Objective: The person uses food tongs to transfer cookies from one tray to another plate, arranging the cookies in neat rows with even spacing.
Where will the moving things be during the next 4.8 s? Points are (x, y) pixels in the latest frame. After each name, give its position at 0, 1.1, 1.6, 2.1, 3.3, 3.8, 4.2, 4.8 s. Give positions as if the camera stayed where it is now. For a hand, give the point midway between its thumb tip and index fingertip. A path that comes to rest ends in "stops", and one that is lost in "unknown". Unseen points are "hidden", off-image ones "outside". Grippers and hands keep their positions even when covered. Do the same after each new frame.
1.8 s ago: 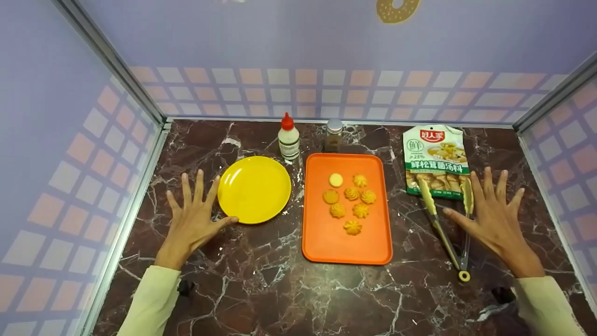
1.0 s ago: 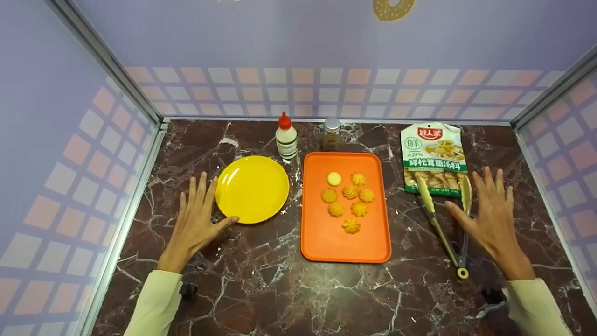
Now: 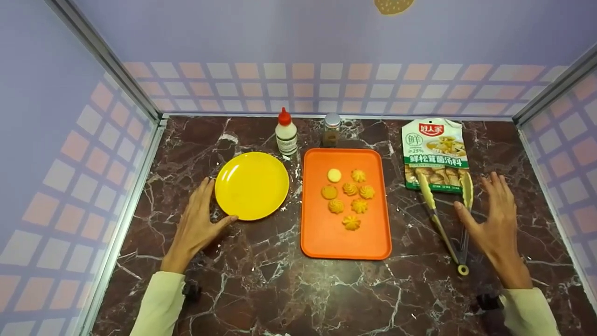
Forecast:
right hand: (467, 188) (459, 201) (456, 207) (455, 216) (450, 221) (448, 223) (448, 221) (456, 214)

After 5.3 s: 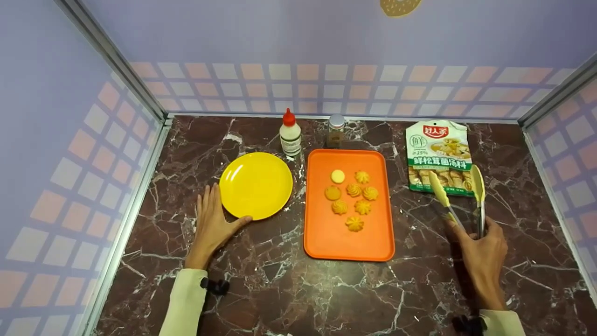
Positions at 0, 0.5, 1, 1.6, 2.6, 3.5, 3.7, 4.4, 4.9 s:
metal tongs with yellow tips: (465, 213) (472, 210) (477, 203) (472, 199) (453, 197) (435, 202) (431, 203) (425, 206) (421, 204)
right hand: (462, 215) (471, 214) (476, 207) (469, 203) (454, 202) (441, 204) (436, 205) (430, 205) (425, 203)

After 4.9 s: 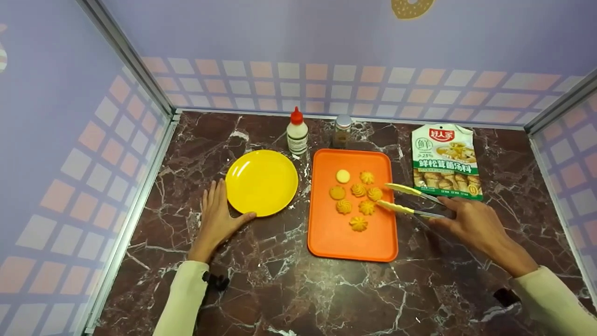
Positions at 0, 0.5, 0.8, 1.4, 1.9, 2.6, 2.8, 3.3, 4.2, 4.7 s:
metal tongs with yellow tips: (425, 206) (420, 203) (419, 203) (417, 203) (415, 203) (414, 201) (413, 200) (409, 199) (394, 191) (386, 186)
golden swirl cookie: (375, 194) (375, 194) (375, 194) (375, 194) (375, 193) (375, 189) (374, 186) (369, 182) (356, 176) (349, 171)
right hand: (429, 205) (425, 207) (423, 207) (419, 206) (417, 204) (416, 204) (416, 201) (412, 198) (397, 192) (393, 187)

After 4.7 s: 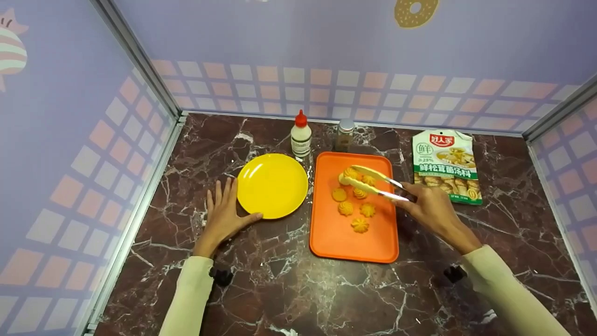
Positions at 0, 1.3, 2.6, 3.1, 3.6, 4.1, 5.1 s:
metal tongs with yellow tips: (387, 189) (361, 181) (329, 178) (318, 177) (310, 176) (302, 176) (294, 176)
golden swirl cookie: (351, 174) (322, 170) (293, 173) (282, 172) (274, 172) (266, 172) (258, 172)
right hand: (394, 189) (366, 184) (333, 178) (323, 177) (314, 177) (304, 175) (295, 176)

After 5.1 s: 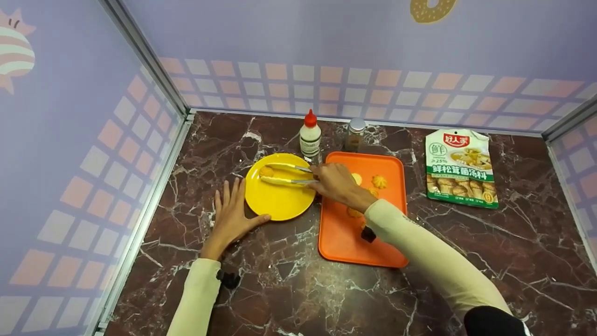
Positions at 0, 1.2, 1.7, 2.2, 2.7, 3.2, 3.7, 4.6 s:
metal tongs with yellow tips: (303, 176) (320, 176) (340, 173) (355, 173) (378, 175) (395, 176) (404, 183) (410, 190)
right hand: (304, 177) (325, 177) (345, 175) (362, 179) (383, 178) (403, 180) (410, 188) (416, 194)

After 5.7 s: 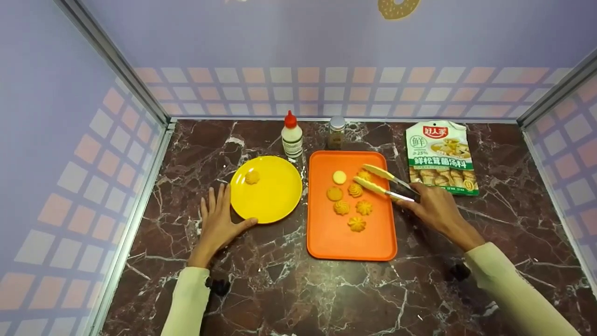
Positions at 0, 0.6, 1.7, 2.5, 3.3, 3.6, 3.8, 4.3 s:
metal tongs with yellow tips: (393, 188) (393, 188) (392, 189) (392, 181) (383, 182) (377, 180) (371, 179) (357, 178)
golden swirl cookie: (364, 177) (364, 177) (364, 176) (362, 168) (352, 167) (345, 166) (338, 164) (324, 164)
right hand: (399, 191) (400, 192) (400, 194) (400, 188) (390, 186) (383, 185) (377, 184) (363, 182)

